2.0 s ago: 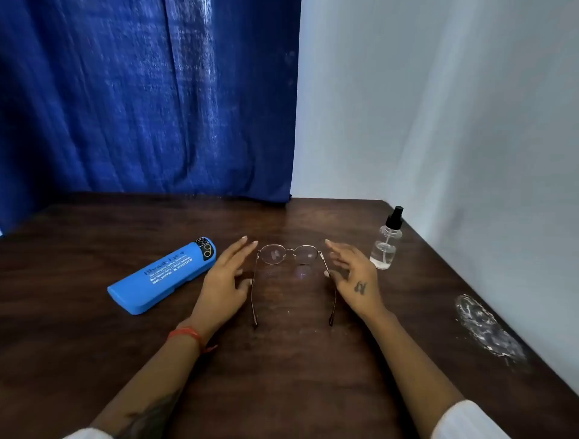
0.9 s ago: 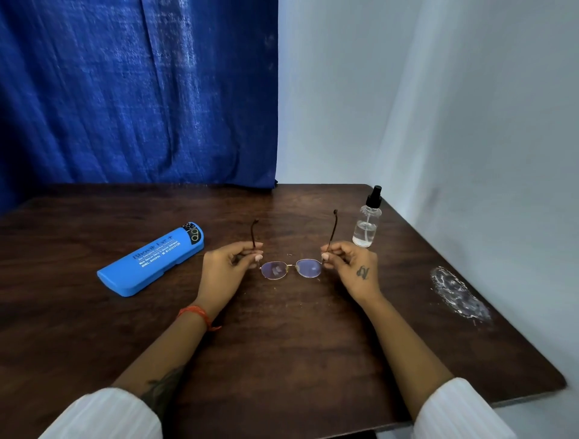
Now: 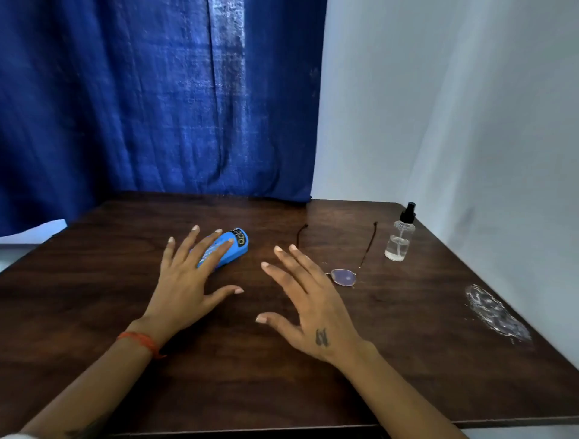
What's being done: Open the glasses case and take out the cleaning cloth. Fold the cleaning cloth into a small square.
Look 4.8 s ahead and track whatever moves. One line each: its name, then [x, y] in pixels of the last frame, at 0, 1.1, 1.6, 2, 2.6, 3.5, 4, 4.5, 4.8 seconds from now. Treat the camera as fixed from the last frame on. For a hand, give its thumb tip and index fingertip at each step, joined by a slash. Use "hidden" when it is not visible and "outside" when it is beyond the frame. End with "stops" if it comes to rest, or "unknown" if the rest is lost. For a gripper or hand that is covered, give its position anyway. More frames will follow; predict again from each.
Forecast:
blue glasses case: [210, 256] [213, 286] [216, 284] [218, 283] [218, 280] [217, 278] stops
yellow cleaning cloth: hidden hidden hidden [213, 289] [216, 291] [270, 304] [284, 326] [288, 323] [289, 329]
left hand: [242, 285]/[229, 243] [198, 314]/[191, 270] [198, 313]/[194, 272] [201, 321]/[180, 248] [199, 317]/[179, 245] [201, 302]/[190, 261] [290, 313]/[291, 281] [291, 310]/[288, 278] [286, 308]/[287, 282]
right hand: [258, 312]/[266, 262] [218, 294]/[216, 266] [223, 291]/[221, 267] [211, 254]/[214, 254] [249, 277]/[236, 273] [285, 270]/[275, 269] [302, 288]/[296, 283] [297, 306]/[302, 278] [295, 308]/[297, 282]

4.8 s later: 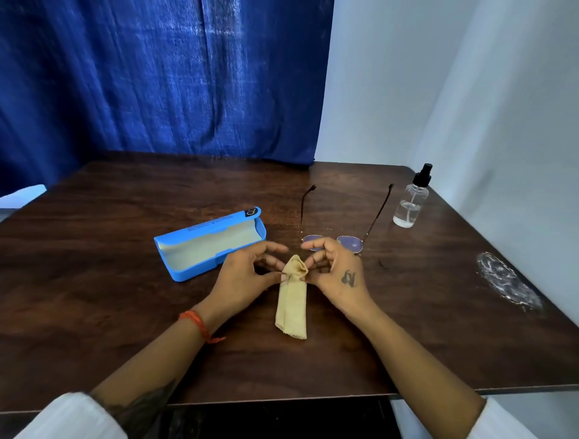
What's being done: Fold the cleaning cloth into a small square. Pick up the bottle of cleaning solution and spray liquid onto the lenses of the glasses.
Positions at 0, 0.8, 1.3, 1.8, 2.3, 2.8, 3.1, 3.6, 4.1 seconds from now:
yellow cleaning cloth: [292, 298] [293, 301] [294, 302] [297, 289] [299, 303] [303, 286] stops
clear spray bottle with black nozzle: [413, 198] [413, 198] [413, 198] [413, 198] [413, 198] [413, 198] [413, 198] [413, 198] [463, 203]
left hand: [289, 276]/[289, 249] [287, 286]/[289, 275] [294, 290]/[293, 276] [289, 284]/[297, 272] [297, 307]/[301, 300] [326, 296]/[334, 269] [411, 265]/[408, 212] [428, 269]/[420, 224] [431, 271]/[428, 226]
right hand: [299, 276]/[300, 249] [294, 283]/[297, 276] [302, 278]/[298, 265] [309, 283]/[302, 275] [309, 310]/[299, 304] [336, 307]/[329, 281] [433, 242]/[432, 217] [398, 199]/[428, 176] [445, 198]/[461, 187]

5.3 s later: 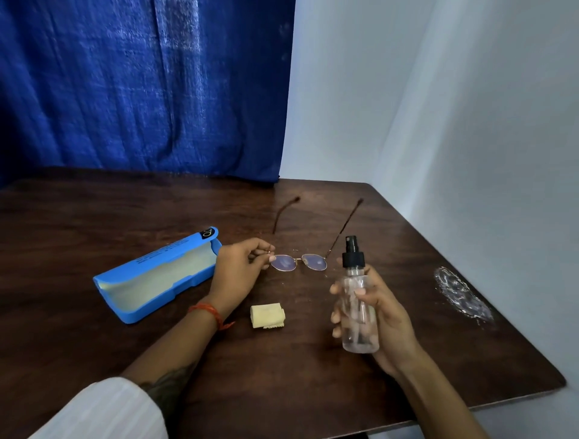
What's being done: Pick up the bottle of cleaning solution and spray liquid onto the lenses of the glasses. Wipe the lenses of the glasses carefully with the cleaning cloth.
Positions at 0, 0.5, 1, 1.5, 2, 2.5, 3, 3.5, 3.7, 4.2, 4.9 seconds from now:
thin metal-framed glasses: [299, 259] [299, 242] [304, 243] [306, 243] [305, 243] [304, 242] [303, 240] [303, 241] [303, 240] [301, 242] [299, 251]
yellow cleaning cloth: [268, 316] [268, 316] [268, 316] [268, 316] [268, 316] [268, 316] [268, 316] [268, 316] [268, 316] [264, 319] [283, 257]
clear spray bottle with black nozzle: [357, 299] [324, 271] [318, 271] [326, 271] [343, 274] [348, 273] [372, 245] [362, 243] stops
left hand: [271, 256]/[275, 250] [270, 243]/[266, 246] [274, 244]/[271, 247] [273, 244]/[272, 247] [273, 242]/[272, 244] [272, 243]/[270, 245] [269, 242]/[270, 244] stops
right hand: [351, 298]/[341, 264] [307, 275]/[312, 219] [306, 271]/[308, 221] [312, 272]/[318, 217] [328, 269]/[336, 222] [331, 269]/[347, 220] [354, 238]/[373, 219] [344, 246]/[364, 226] [368, 242]/[382, 240] [262, 317]/[251, 308] [288, 267]/[280, 253]

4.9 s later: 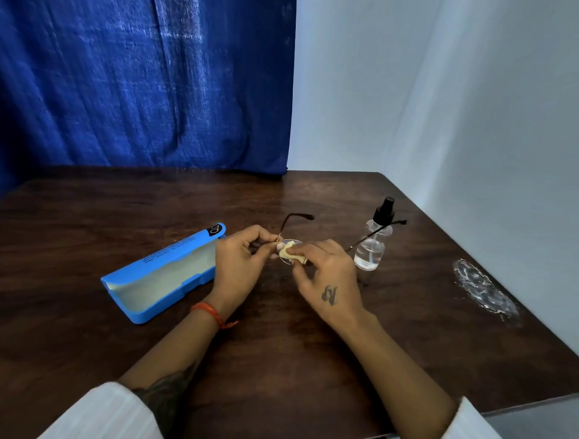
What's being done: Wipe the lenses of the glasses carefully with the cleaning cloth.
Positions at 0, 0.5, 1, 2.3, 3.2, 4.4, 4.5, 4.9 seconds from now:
yellow cleaning cloth: [292, 253] [289, 243] [290, 240] [293, 255] [288, 240] [290, 238] [284, 243] [291, 246]
left hand: [278, 243]/[281, 241] [276, 244]/[279, 242] [276, 243]/[279, 239] [272, 238]/[273, 232] [272, 239]/[274, 236] [271, 235]/[273, 234] stops
right hand: [298, 263]/[290, 249] [282, 266]/[288, 241] [295, 261]/[289, 236] [316, 259]/[293, 250] [303, 255]/[288, 236] [300, 254]/[288, 235] [297, 254]/[281, 239] [306, 257]/[294, 244]

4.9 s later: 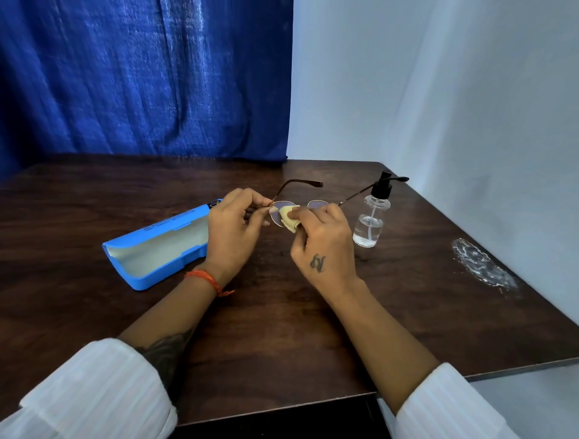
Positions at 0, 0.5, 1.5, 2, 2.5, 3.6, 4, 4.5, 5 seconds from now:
thin metal-framed glasses: [302, 208] [299, 208] [291, 203] [303, 205] [290, 204] [271, 207] stops
yellow cleaning cloth: [289, 218] [285, 223] [320, 208] [338, 194] [321, 198] [296, 221] [288, 215] stops
left hand: [268, 205]/[269, 203] [262, 200]/[263, 198] [252, 191]/[252, 190] [251, 180]/[262, 180] [287, 214]/[286, 200] [275, 205]/[272, 201] stops
right hand: [304, 226]/[293, 215] [307, 226]/[286, 220] [332, 212]/[324, 201] [350, 207]/[342, 185] [336, 209]/[327, 187] [312, 225]/[299, 213] [296, 223]/[291, 209] [302, 221]/[289, 210] [307, 219]/[291, 212]

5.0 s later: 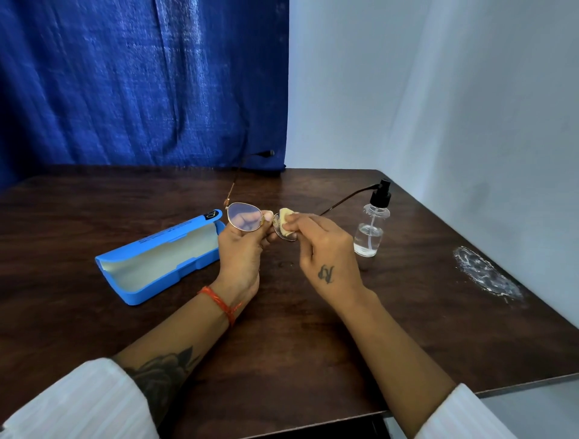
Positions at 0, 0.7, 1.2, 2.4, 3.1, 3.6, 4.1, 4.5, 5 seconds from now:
yellow cleaning cloth: [287, 221] [296, 223] [294, 221] [288, 218] [286, 228] [290, 236] [303, 225] [317, 217] [282, 222]
left hand: [271, 214]/[270, 211] [268, 213]/[266, 208] [270, 212]/[268, 209] [271, 213]/[269, 209] [271, 213]/[268, 209] [269, 210]/[266, 208] [269, 209]/[266, 208] [279, 205]/[275, 209] [280, 207]/[276, 213]
right hand: [305, 230]/[289, 223] [295, 228]/[295, 209] [307, 229]/[300, 216] [300, 233]/[288, 216] [300, 239]/[285, 224] [294, 248]/[288, 235] [309, 235]/[303, 225] [316, 212]/[315, 204] [294, 236]/[281, 226]

